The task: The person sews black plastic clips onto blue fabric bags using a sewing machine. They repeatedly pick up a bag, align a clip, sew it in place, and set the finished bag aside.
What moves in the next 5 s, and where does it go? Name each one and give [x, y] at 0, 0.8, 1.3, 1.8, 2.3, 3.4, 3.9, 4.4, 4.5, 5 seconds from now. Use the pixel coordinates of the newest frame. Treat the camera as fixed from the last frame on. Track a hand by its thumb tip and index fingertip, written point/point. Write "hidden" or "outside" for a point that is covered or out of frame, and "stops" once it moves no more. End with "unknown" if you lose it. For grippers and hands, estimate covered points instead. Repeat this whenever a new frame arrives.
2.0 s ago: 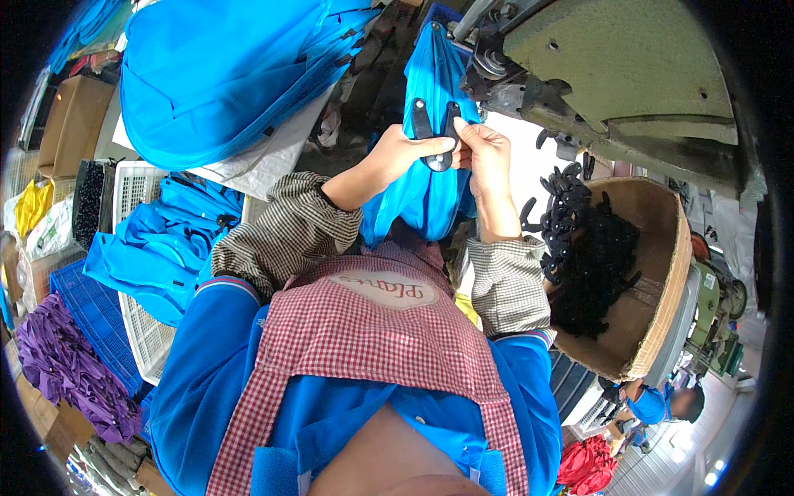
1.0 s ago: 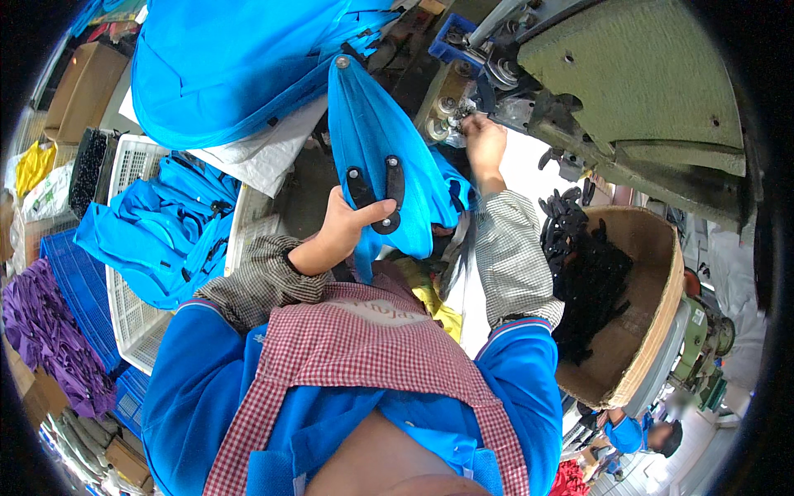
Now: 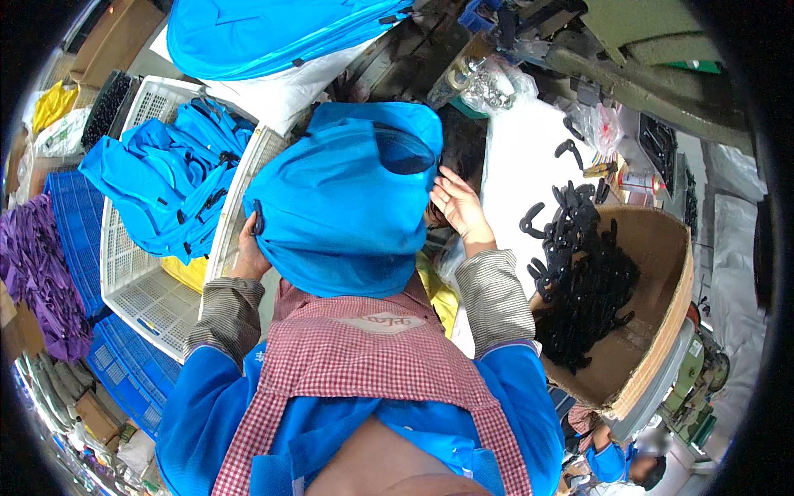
blue fabric bag: [345, 198] [353, 196] [453, 172] [441, 130] [444, 114] [443, 115] [446, 120] stops
left hand: [256, 210]/[277, 204] [352, 156]/[348, 115] [459, 164]/[461, 151] [475, 100]/[479, 97] [482, 66]/[483, 75] [475, 81]/[473, 78] [476, 83]/[477, 75] [478, 81]/[475, 74] [474, 82]/[474, 74] [481, 76]/[478, 74]
right hand: [447, 178]/[442, 169] [342, 258]/[345, 246] [485, 148]/[487, 138] [500, 87]/[494, 80] [496, 82]/[502, 74] [490, 72]/[499, 64] [489, 75]/[497, 65] [490, 74]/[500, 64] [488, 79]/[497, 66] [489, 67]/[492, 63]

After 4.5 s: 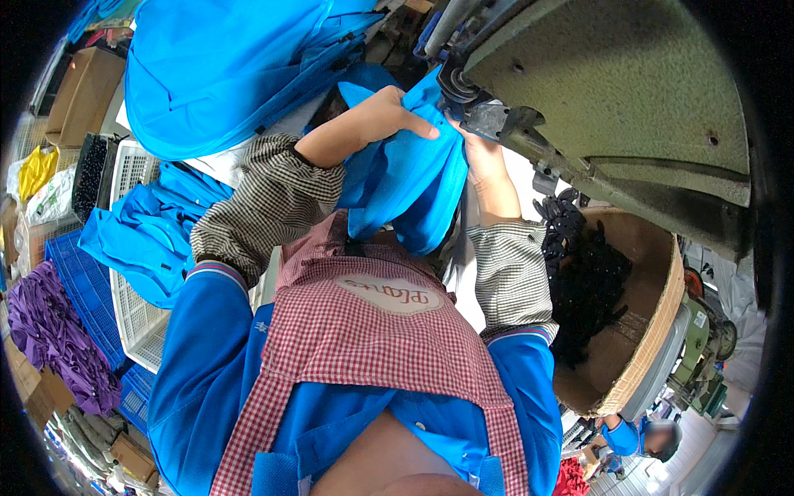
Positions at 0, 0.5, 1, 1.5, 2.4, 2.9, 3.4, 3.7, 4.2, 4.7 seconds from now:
blue fabric bag: [409, 176] [410, 177] [400, 173] [396, 177] [397, 177] [388, 163] [388, 166] [385, 165] [398, 167] [406, 160]
black plastic hinged clip: hidden hidden hidden [521, 207] [431, 176] [373, 206] [387, 205] [383, 198] [384, 196] [395, 175]
left hand: [430, 134]/[431, 117] [436, 130]/[434, 122] [409, 136]/[408, 132] [413, 137]/[415, 134] [416, 129]/[422, 131] [388, 147]/[408, 136] [400, 141]/[411, 136] [412, 146]/[415, 125] [415, 134]/[422, 128] [436, 119]/[437, 117]
right hand: [446, 121]/[454, 101] [445, 107]/[449, 97] [490, 207]/[485, 201] [512, 213]/[524, 207] [447, 138]/[453, 133] [454, 126]/[456, 123] [464, 127]/[469, 127] [451, 116]/[451, 117] [418, 162]/[412, 156] [439, 139]/[430, 134]

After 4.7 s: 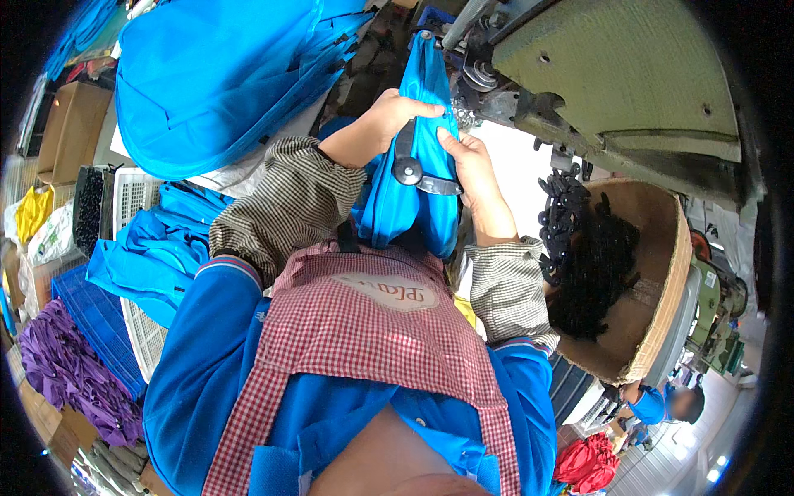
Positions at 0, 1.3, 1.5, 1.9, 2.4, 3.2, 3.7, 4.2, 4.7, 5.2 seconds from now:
blue fabric bag: [416, 155] [387, 170] [223, 240] [142, 335] [152, 266] stops
blue fabric bag: hidden [109, 196] [109, 196] [109, 196] [151, 162] [374, 325] [471, 253] [453, 220] [603, 251] [592, 245]
black plastic hinged clip: [407, 171] [403, 189] [169, 238] [203, 326] hidden hidden hidden hidden hidden hidden
handful of black plastic clips: hidden hidden hidden hidden hidden hidden hidden hidden [580, 246] [531, 210]
left hand: [441, 112]/[440, 110] [377, 143]/[368, 124] [159, 192]/[166, 183] [200, 303]/[179, 295] [252, 119]/[246, 114] [344, 261]/[341, 236] [443, 188]/[440, 180] [436, 126]/[438, 127] [408, 133]/[411, 130] [404, 132]/[408, 129]
right hand: [445, 131]/[436, 127] [466, 121]/[470, 113] [472, 112]/[475, 114] [465, 109]/[463, 110] [472, 110]/[472, 113] [450, 209]/[435, 182] [459, 156]/[466, 136] [449, 108]/[450, 98] [564, 220]/[576, 221] [519, 196]/[540, 187]

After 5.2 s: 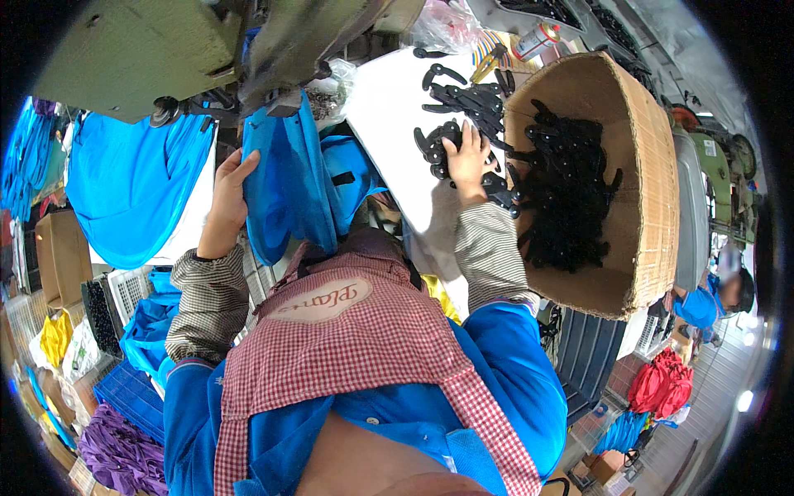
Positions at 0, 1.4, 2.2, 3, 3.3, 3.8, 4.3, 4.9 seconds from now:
blue fabric bag: [295, 180] [219, 219] [168, 253] [162, 209] [163, 213] [159, 219] [160, 220] [149, 225]
black plastic hinged clip: hidden [279, 170] [268, 266] [260, 174] [263, 177] [262, 177] [262, 174] [277, 170]
handful of black plastic clips: [457, 155] [274, 176] stops
left hand: [255, 153]/[264, 147] [270, 142]/[287, 140] [274, 222]/[280, 204] [271, 115]/[278, 104] [274, 118]/[280, 107] [273, 115]/[276, 105] [273, 113]/[278, 102] [264, 145]/[278, 141]
right hand: [442, 146]/[462, 127] [334, 113]/[335, 109] [275, 111]/[283, 111] [293, 109]/[293, 122] [290, 114]/[286, 123] [282, 124]/[283, 125] [284, 125]/[284, 123] [276, 126]/[286, 148]

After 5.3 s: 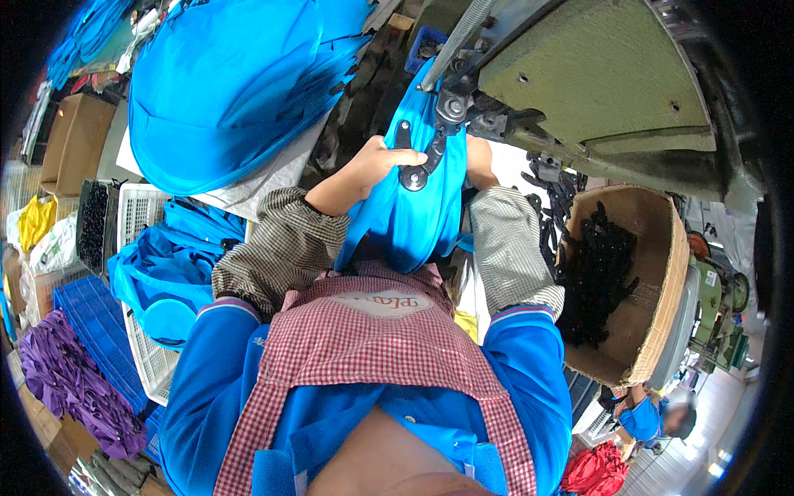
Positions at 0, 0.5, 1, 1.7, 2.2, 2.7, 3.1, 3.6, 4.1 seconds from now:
blue fabric bag: [416, 198] [389, 180] [375, 206] [335, 225] [401, 246] [420, 239] [426, 239] [432, 261] [439, 279]
black plastic hinged clip: [413, 177] [378, 225] [350, 219] hidden hidden hidden hidden hidden hidden
left hand: [423, 159]/[426, 154] [381, 208]/[369, 176] [340, 204]/[355, 196] [219, 253]/[205, 243] [347, 224]/[345, 195] [406, 211]/[414, 202] [396, 230]/[401, 235] [416, 270]/[418, 247] [431, 286]/[429, 259]
right hand: [455, 137]/[460, 131] [443, 132]/[453, 122] [438, 123]/[437, 127] [433, 209]/[429, 218] [348, 305]/[352, 297] [427, 233]/[430, 222] [433, 246]/[432, 242] [447, 272]/[438, 268] [449, 282]/[444, 284]

